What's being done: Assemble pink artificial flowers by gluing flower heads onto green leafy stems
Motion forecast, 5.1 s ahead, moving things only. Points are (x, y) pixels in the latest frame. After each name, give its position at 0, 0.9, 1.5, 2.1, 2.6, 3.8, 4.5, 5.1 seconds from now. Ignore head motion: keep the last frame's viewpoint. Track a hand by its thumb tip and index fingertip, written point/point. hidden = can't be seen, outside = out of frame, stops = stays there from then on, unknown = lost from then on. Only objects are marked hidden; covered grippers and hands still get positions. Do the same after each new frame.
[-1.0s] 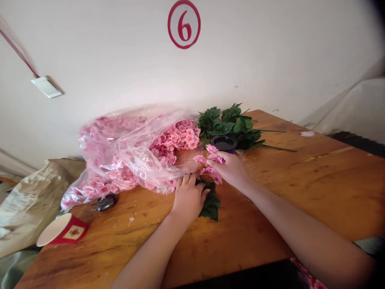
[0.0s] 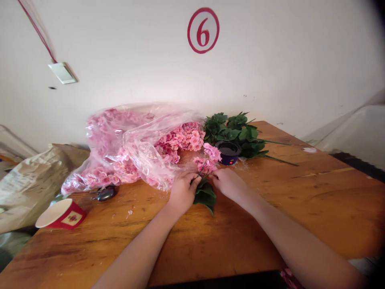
green leafy stem with pink flowers: (205, 186) (201, 188) (202, 189) (202, 198) (204, 198) (202, 198) (205, 201) (199, 197)
pink flower head cluster: (212, 153) (219, 155) (216, 157) (214, 160) (215, 161) (211, 161) (208, 162) hidden
left hand: (199, 178)/(201, 182) (196, 182)/(201, 180) (204, 185)/(202, 176) (207, 181)/(202, 181) (211, 189)/(205, 184) (196, 190)/(201, 180) (198, 189)/(201, 185) (193, 178)/(193, 184)
right hand: (211, 176)/(211, 181) (205, 177)/(210, 181) (206, 176)/(210, 180) (205, 179)/(205, 183) (203, 175)/(205, 181) (210, 197)/(200, 191) (188, 171)/(184, 171) (175, 142)/(177, 146)

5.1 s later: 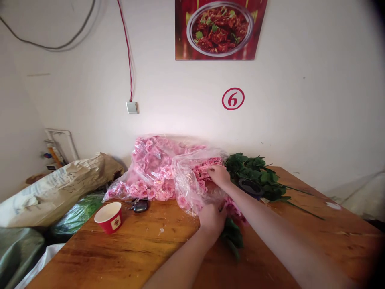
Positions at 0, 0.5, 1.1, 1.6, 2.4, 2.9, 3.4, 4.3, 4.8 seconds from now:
pink flower head cluster: (211, 169) (230, 192) (222, 191) (225, 202) (232, 198) (255, 177) (257, 182) (249, 205) (253, 205)
right hand: (210, 169)/(209, 173) (238, 193)/(232, 194) (226, 202)/(227, 195) (222, 207)/(227, 187) (239, 202)/(231, 200) (258, 176)/(257, 179) (265, 183)/(257, 182) (251, 204)/(246, 199) (254, 204)/(250, 199)

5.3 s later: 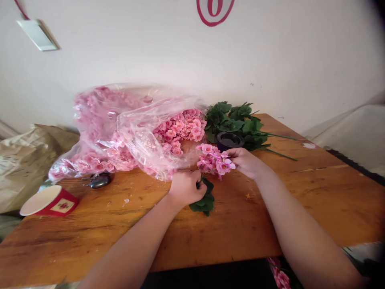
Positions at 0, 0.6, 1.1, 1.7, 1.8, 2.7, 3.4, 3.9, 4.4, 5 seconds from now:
pink flower head cluster: (224, 164) (220, 167) (215, 165) (220, 167) hidden hidden hidden hidden hidden hidden
pink flower head cluster: hidden hidden hidden hidden hidden hidden (189, 134) (192, 157) (196, 155) (196, 154)
left hand: (200, 183)/(197, 185) (203, 179)/(197, 184) (206, 181)/(199, 185) (198, 175)/(198, 179) (199, 180)/(204, 183) (204, 183)/(202, 185) (206, 185)/(203, 185) (203, 170)/(202, 175) stops
right hand: (224, 163)/(222, 158) (213, 174)/(214, 172) (213, 175)/(213, 175) (225, 181)/(221, 175) unknown

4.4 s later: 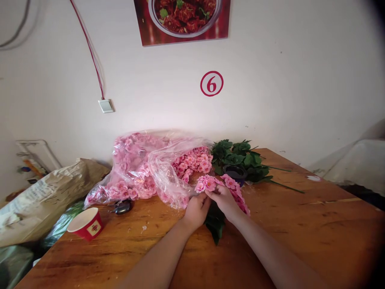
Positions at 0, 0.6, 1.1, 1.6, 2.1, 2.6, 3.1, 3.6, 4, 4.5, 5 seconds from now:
pink flower head cluster: (207, 184) (207, 183) (209, 183) (206, 186) (207, 187) (208, 188) (207, 188) (210, 184) (214, 178) (207, 184) (206, 187)
left hand: (210, 198)/(213, 205) (212, 199)/(215, 204) (212, 202)/(214, 205) (212, 205)/(214, 207) (213, 202)/(214, 207) (210, 194)/(210, 202) (212, 194)/(210, 194) (205, 191)/(206, 195) (215, 202)/(213, 210) (211, 195)/(212, 207) (206, 196)/(207, 207)
right hand: (205, 192)/(205, 192) (210, 187)/(210, 187) (208, 189)/(210, 178) (207, 189)/(206, 181) (211, 186)/(208, 182) (214, 191)/(213, 178) (210, 189)/(211, 191) (212, 185)/(215, 187) (220, 180)/(220, 181) (210, 188)/(210, 190) (207, 194)/(205, 184)

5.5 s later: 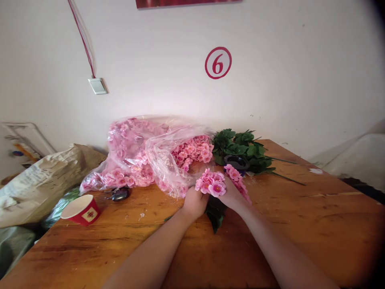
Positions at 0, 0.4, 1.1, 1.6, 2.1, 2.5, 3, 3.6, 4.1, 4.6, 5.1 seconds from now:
pink flower head cluster: (211, 184) (210, 187) (209, 185) (208, 185) (211, 181) (236, 166) (234, 152) (235, 154) (232, 164) (226, 174) (225, 174)
left hand: (207, 190)/(211, 192) (207, 192)/(212, 193) (213, 200)/(211, 197) (211, 194)/(211, 196) (217, 193)/(212, 195) (212, 197)/(214, 197) (211, 196)/(213, 198) stops
right hand: (207, 188)/(204, 181) (212, 190)/(201, 177) (208, 184)/(209, 188) (208, 186)/(207, 186) (211, 184)/(211, 184) (238, 164)/(238, 162) (235, 153)/(234, 153) (235, 154)/(234, 155) (233, 163)/(233, 161) (225, 178)/(225, 176) (224, 178)/(224, 176)

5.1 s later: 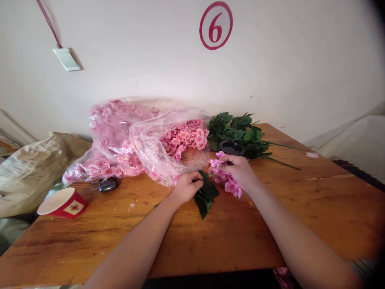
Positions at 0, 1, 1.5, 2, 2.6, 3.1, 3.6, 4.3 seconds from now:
green leafy stem with pink flowers: (206, 189) (206, 190) (207, 191) (206, 191) (189, 163) (182, 157) (188, 133) hidden
pink flower head cluster: (218, 161) (219, 165) (218, 168) (216, 169) hidden hidden hidden hidden
left hand: (202, 182)/(203, 185) (202, 183)/(203, 184) (207, 185)/(205, 187) (207, 185)/(205, 187) (181, 160)/(180, 166) (173, 156)/(178, 152) unknown
right hand: (217, 166)/(218, 164) (216, 175)/(214, 159) (217, 176)/(217, 177) (215, 176)/(214, 177) (226, 157)/(221, 164) (183, 203)/(182, 205) (205, 176)/(206, 185) (299, 152)/(255, 143)

